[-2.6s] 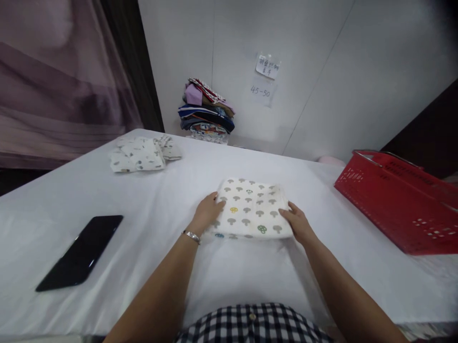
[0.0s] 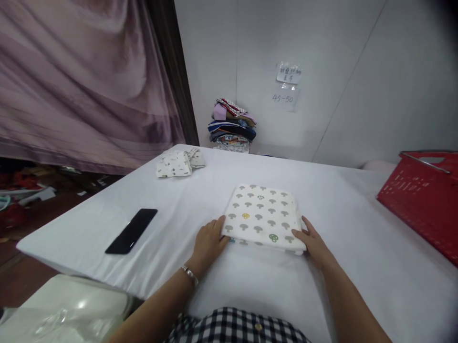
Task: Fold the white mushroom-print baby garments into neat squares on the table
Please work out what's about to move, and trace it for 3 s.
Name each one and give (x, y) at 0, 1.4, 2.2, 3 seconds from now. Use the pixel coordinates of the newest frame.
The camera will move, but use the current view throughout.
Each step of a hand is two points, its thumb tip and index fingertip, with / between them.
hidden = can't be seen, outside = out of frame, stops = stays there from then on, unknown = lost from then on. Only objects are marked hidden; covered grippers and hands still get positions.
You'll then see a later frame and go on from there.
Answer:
folded white mushroom-print garment: (263, 217) (264, 217) (264, 217) (238, 207)
left hand: (224, 234)/(224, 218) (256, 199)/(249, 187) (248, 194)/(242, 186) (226, 182)/(224, 172)
right hand: (293, 228)/(303, 217) (295, 224)/(302, 209) (281, 198)/(287, 191) (259, 259)/(253, 244)

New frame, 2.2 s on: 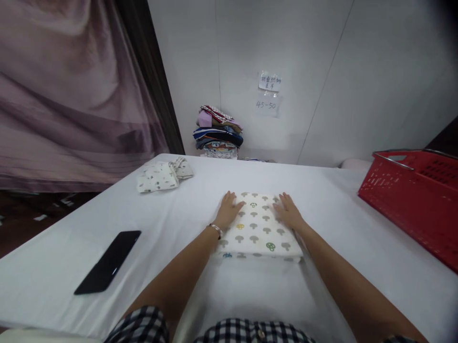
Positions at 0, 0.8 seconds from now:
folded white mushroom-print garment: (259, 226) (232, 218)
left hand: (241, 204)/(234, 195) (217, 193)/(214, 182)
right hand: (274, 205)/(279, 196) (260, 275)/(251, 258)

